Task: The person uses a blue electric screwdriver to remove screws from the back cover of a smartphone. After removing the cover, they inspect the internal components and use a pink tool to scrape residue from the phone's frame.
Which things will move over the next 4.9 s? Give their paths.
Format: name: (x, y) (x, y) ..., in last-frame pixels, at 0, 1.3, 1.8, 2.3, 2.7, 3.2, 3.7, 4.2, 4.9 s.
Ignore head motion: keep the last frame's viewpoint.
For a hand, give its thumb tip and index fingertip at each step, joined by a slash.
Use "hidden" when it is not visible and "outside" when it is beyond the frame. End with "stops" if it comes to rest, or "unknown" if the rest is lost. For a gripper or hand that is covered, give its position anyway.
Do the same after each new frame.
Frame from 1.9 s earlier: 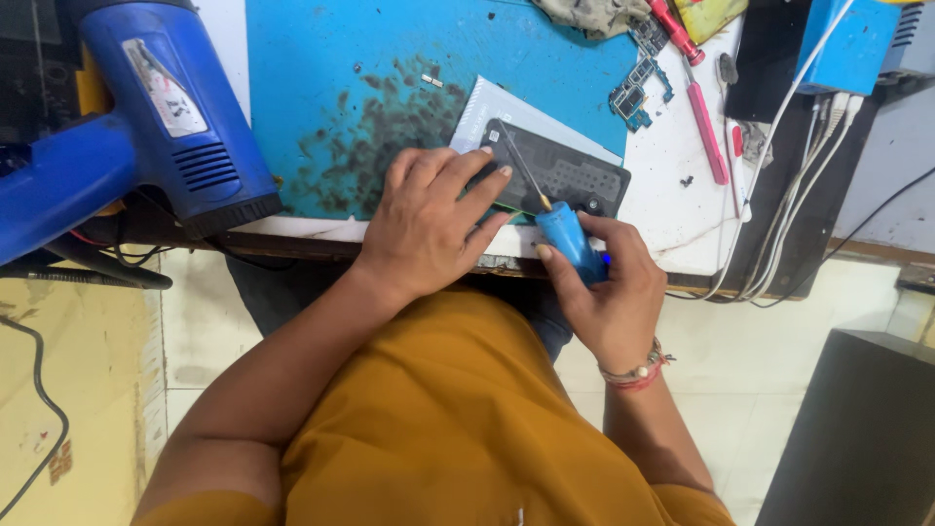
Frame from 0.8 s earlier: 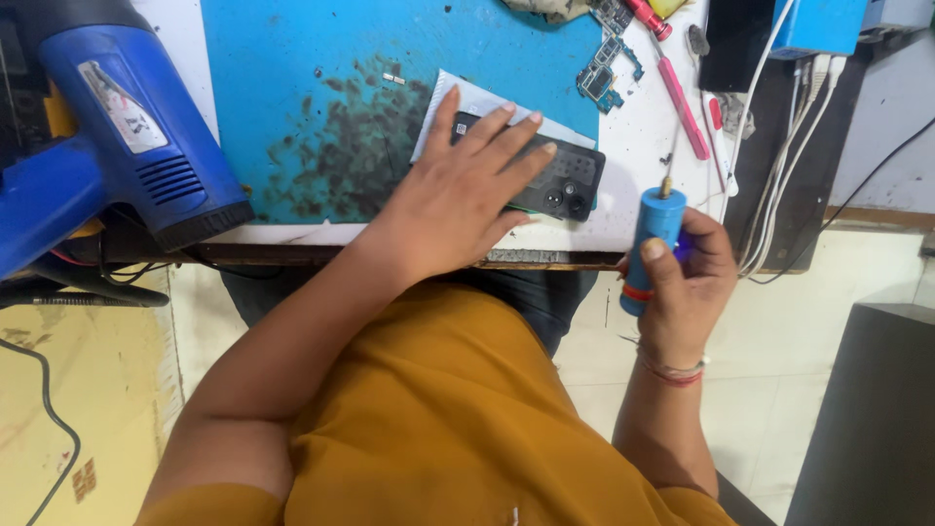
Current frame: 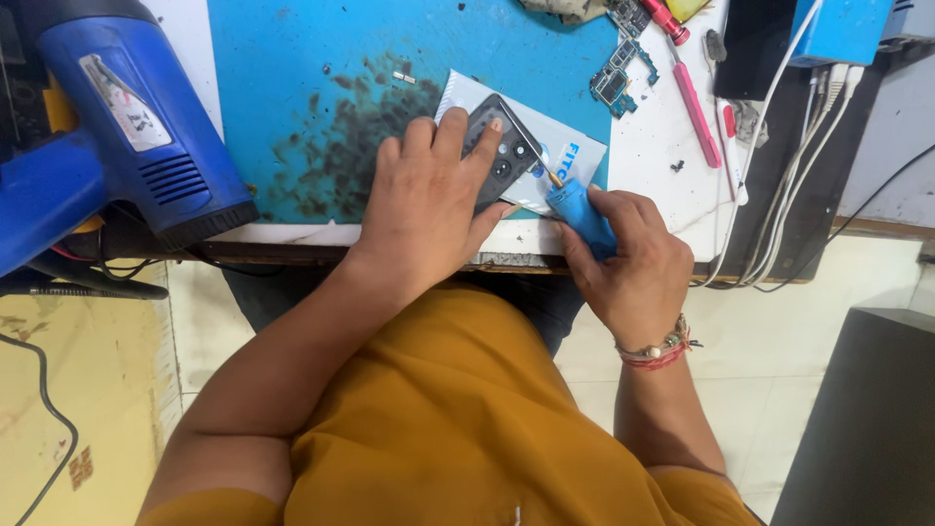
blue electric screwdriver: (583, 218) (574, 218) (572, 218) (606, 233) (632, 241) (591, 244) (553, 270) (545, 273) (533, 263)
dark phone back cover: (475, 165) (477, 166) (475, 166) (478, 144) (494, 118) (513, 121) (529, 119) stops
left hand: (502, 212)/(493, 126) (502, 212)/(493, 123) (502, 213)/(491, 128) (518, 201)/(436, 51) (487, 181)/(480, 158) (464, 175)/(438, 43) (491, 215)/(458, 77) stops
right hand: (561, 226)/(593, 194) (554, 228)/(586, 196) (551, 222)/(585, 195) (585, 236)/(621, 208) (619, 238)/(653, 212) (571, 255)/(602, 219) (531, 278)/(559, 247) (523, 285)/(554, 251) (510, 272)/(541, 241)

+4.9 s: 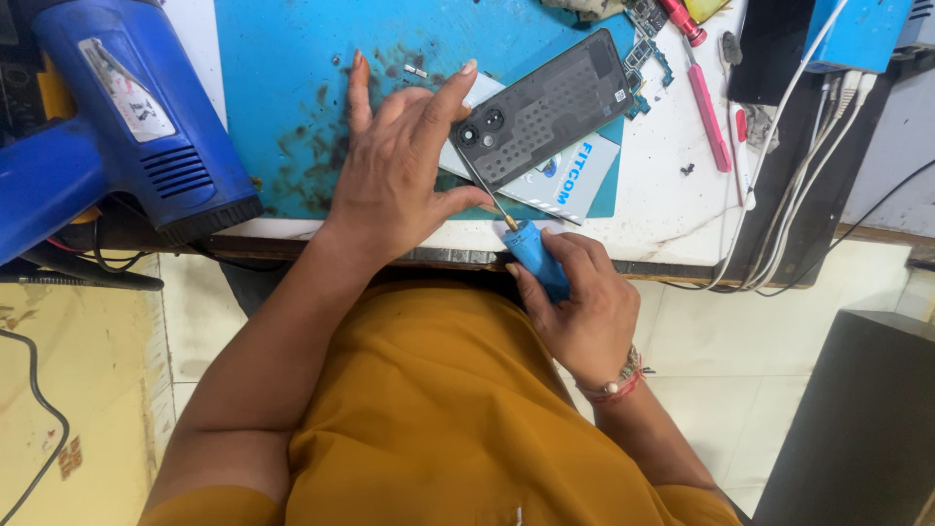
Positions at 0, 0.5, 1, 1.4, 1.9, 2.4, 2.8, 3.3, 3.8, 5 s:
blue electric screwdriver: (538, 260) (534, 257) (531, 253) (528, 244) (554, 246) (572, 300) (608, 241) (595, 238) (617, 268) (610, 258)
dark phone back cover: (542, 110) (540, 109) (539, 112) (540, 109) (538, 117) (538, 117) (538, 117) (501, 113) (502, 104) (496, 106)
left hand: (492, 211)/(466, 69) (491, 213)/(465, 70) (491, 212)/(462, 70) (490, 212)/(460, 64) (489, 214)/(456, 83) (425, 250)/(426, 241) (472, 199)/(442, 135) (501, 200)/(491, 130) (499, 184)/(492, 133) (488, 173)/(494, 129)
right hand: (514, 269)/(547, 239) (509, 266)/(541, 235) (504, 263)/(537, 232) (503, 253)/(537, 218) (527, 256)/(562, 222) (563, 329)/(569, 279) (612, 231)/(603, 204) (585, 237)/(595, 200) (589, 274)/(623, 240) (584, 264)/(612, 233)

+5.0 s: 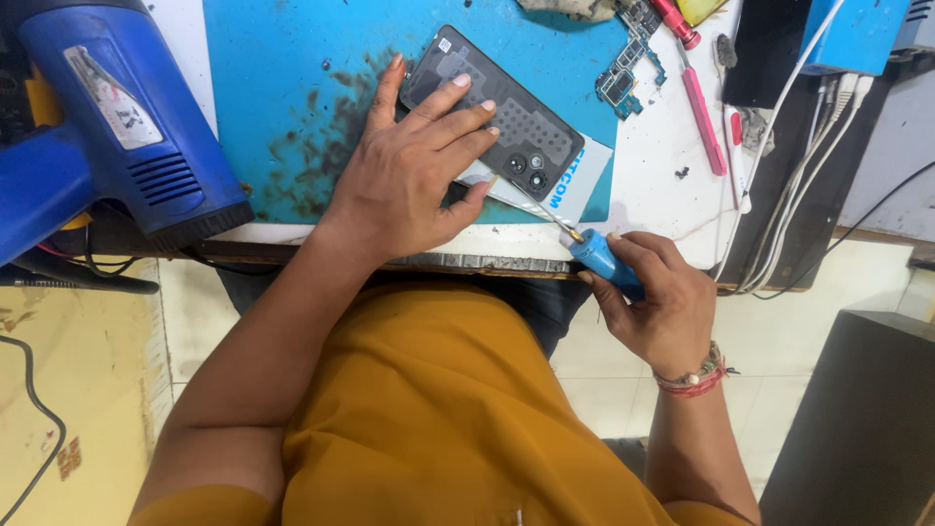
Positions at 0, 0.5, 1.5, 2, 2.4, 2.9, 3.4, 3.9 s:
dark phone back cover: (491, 114) (490, 115) (488, 114) (493, 113) (474, 146) (480, 147) stops
left hand: (484, 181)/(490, 137) (483, 183)/(489, 138) (483, 183)/(489, 138) (485, 179)/(484, 134) (478, 198)/(468, 123) (487, 194)/(461, 135) stops
right hand: (583, 272)/(612, 241) (581, 276)/(611, 246) (581, 280)/(610, 250) (571, 276)/(602, 245) (587, 268)/(632, 243) (576, 264)/(616, 243) stops

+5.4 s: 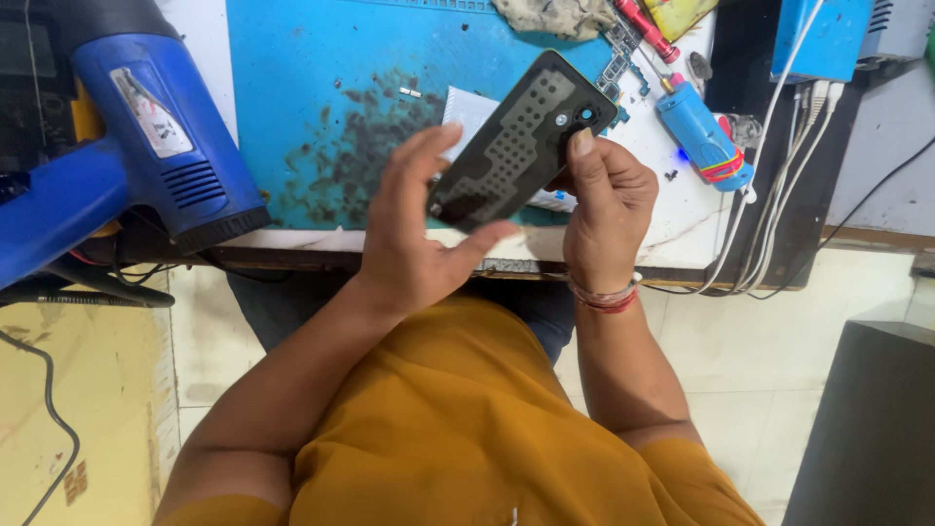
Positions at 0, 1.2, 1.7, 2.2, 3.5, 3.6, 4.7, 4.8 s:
dark phone back cover: (520, 143) (475, 101) (587, 115) (440, 238) (550, 2) stops
silver FITCOM pouch: (489, 137) (489, 137) (489, 137) (489, 137) (488, 161) (480, 162) (466, 136) (466, 136)
smartphone with rubber bands: hidden hidden hidden hidden hidden hidden (554, 77) (453, 156)
left hand: (512, 225)/(449, 130) (465, 168)/(467, 180) (400, 169)/(423, 183) (352, 114)/(379, 132) (474, 221)/(447, 99) (472, 222)/(441, 105) (379, 192)/(359, 81) (377, 157)/(372, 72)
right hand: (589, 142)/(558, 152) (505, 193)/(489, 208) (586, 203)/(566, 220) (499, 276)/(513, 296) (909, 9)/outside (916, 17)/outside (557, 192)/(517, 127) (494, 228)/(464, 201)

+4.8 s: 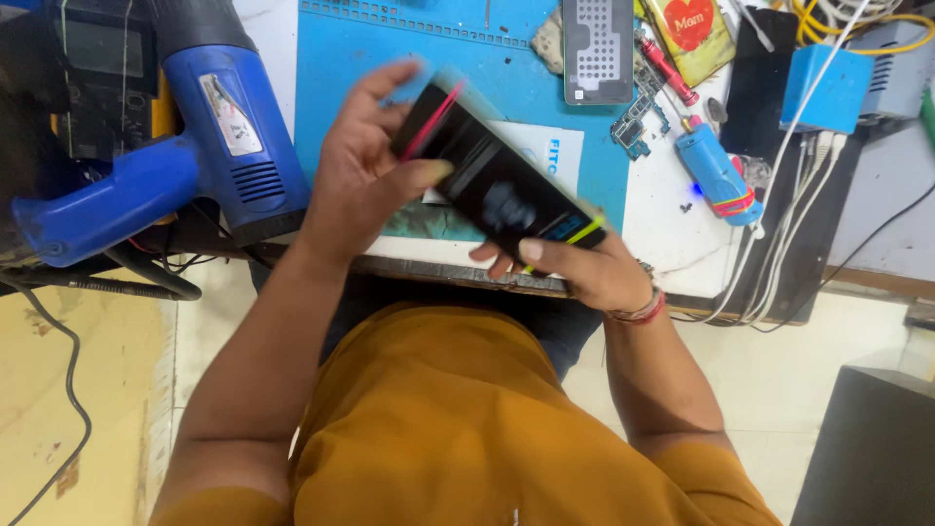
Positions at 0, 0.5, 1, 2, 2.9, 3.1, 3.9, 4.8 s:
smartphone with rubber bands: (500, 172) (510, 169) (507, 180) (529, 130) (555, 191) (559, 196) (563, 197) (574, 200)
left hand: (435, 167)/(433, 92) (479, 182)/(476, 156) (482, 189)/(483, 167) (471, 147)/(467, 127) (492, 190)/(511, 187) (492, 193)/(515, 187) (491, 205)/(514, 189) (568, 308)/(559, 224)
right hand: (533, 241)/(501, 216) (538, 184)/(560, 151) (535, 189)/(551, 174) (581, 201)/(620, 146) (574, 207)/(633, 130) (598, 203)/(638, 130) (612, 197)/(634, 135) (613, 179)/(563, 165)

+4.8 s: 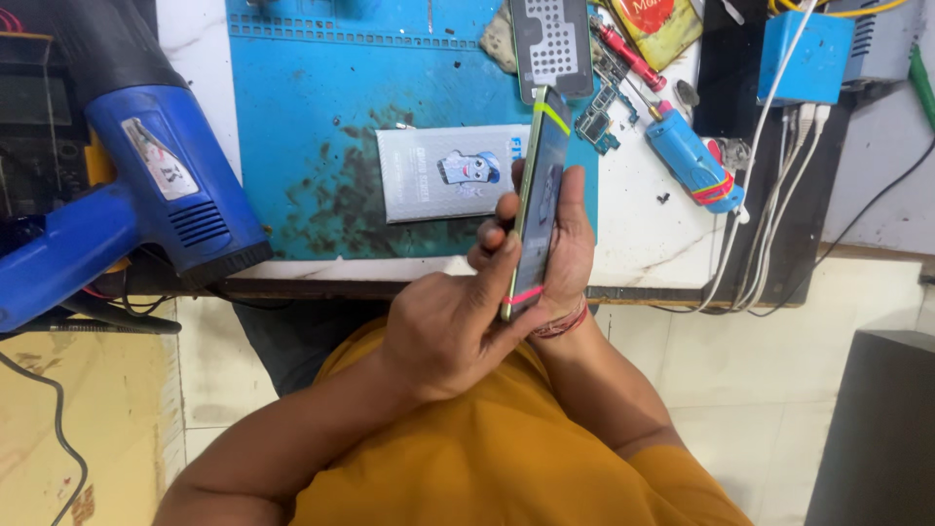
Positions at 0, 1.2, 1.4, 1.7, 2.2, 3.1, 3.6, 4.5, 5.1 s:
smartphone with rubber bands: (536, 205) (545, 236) (539, 235) (532, 232) (530, 236) (514, 242) (512, 258) (499, 260) (511, 243)
left hand: (537, 319)/(513, 237) (500, 284)/(504, 244) (501, 269)/(499, 235) (509, 265)/(498, 230) (501, 264)/(497, 234) (477, 266)/(481, 244) (481, 272)/(489, 250) (479, 280)/(464, 260) (503, 241)/(503, 251)
right hand: (582, 175)/(525, 167) (592, 239)/(629, 158) (581, 242)/(622, 167) (564, 233)/(609, 170) (556, 229)/(597, 173) (533, 248)/(590, 181) (528, 263)/(543, 235) (548, 252)/(546, 223) (513, 131)/(546, 168)

